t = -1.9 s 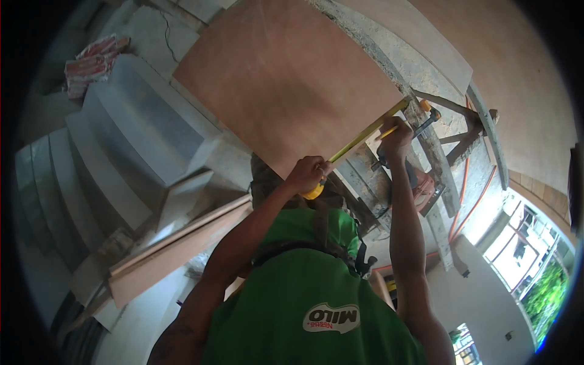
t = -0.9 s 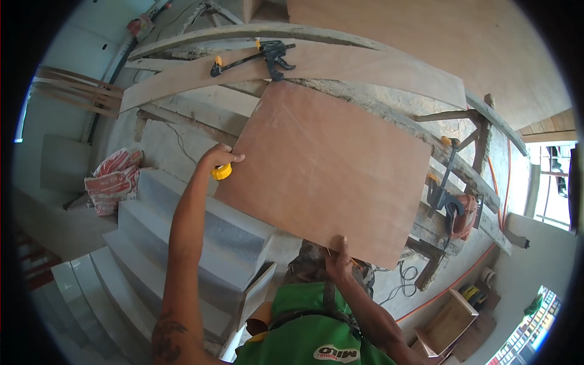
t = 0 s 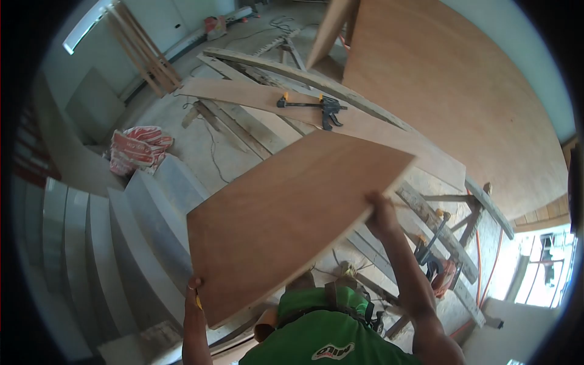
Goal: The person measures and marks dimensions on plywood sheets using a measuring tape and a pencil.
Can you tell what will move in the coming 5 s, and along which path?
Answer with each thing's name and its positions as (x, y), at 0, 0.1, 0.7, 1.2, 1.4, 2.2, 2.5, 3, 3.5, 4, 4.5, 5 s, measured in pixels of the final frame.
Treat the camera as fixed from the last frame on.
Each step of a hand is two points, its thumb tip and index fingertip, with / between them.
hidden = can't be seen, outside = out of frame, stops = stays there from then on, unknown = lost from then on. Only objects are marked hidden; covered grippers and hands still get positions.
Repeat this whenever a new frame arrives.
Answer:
rectangular brown plywood panel: (287, 214) (272, 210) (321, 201) (314, 196) (317, 202) (328, 213) (329, 212) (331, 212) (332, 212) (338, 218) stops
yellow tape measure: (198, 301) (232, 315) (393, 260) (300, 265) (301, 273) (316, 283) (317, 283) (318, 283) (321, 281) (350, 297) (375, 292) (368, 300)
yellow pencil: hidden hidden (400, 211) (397, 208) (400, 211) (405, 215) (406, 216) (406, 217) (410, 212) (402, 280) (388, 295) (386, 293)
left hand: (198, 279)/(213, 266) (224, 290)/(232, 273) (386, 242)/(387, 242) (299, 244)/(289, 247) (309, 254)/(302, 256) (322, 263)/(317, 265) (322, 264)/(320, 265) (323, 263)/(320, 264) (327, 261)/(322, 264) (345, 273)/(341, 275) (373, 286)/(372, 285) (373, 296)/(367, 285)
right hand: (369, 192)/(362, 185) (343, 148)/(335, 149) (393, 206)/(395, 206) (391, 202)/(392, 204) (395, 202)/(396, 205) (403, 207)/(404, 206) (404, 208)/(405, 208) (404, 208)/(406, 210) (407, 206)/(408, 204) (396, 263)/(387, 267) (381, 285)/(378, 280) (373, 294)/(372, 295)

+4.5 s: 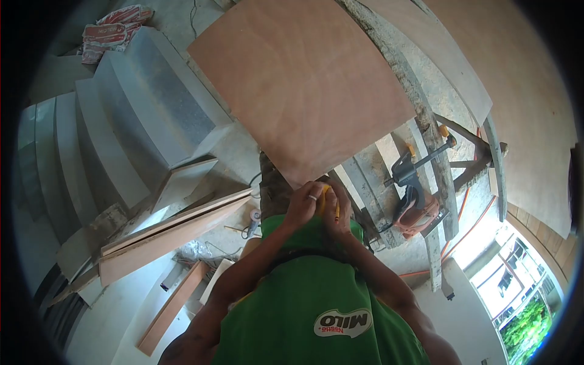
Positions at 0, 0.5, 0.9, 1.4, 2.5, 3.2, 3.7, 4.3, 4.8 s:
yellow tape measure: (322, 198) (310, 205) (277, 197) (285, 194) (286, 191) stops
yellow pencil: (337, 210) (338, 204) (366, 167) (356, 166) (358, 162) stops
left hand: (320, 188)/(321, 186) (316, 202)/(314, 183) (281, 195)/(280, 196) (287, 191)/(288, 191) (287, 190)/(290, 188) stops
right hand: (331, 191)/(331, 182) (319, 199)/(320, 199) (360, 151)/(358, 158) (351, 151)/(352, 151) stops

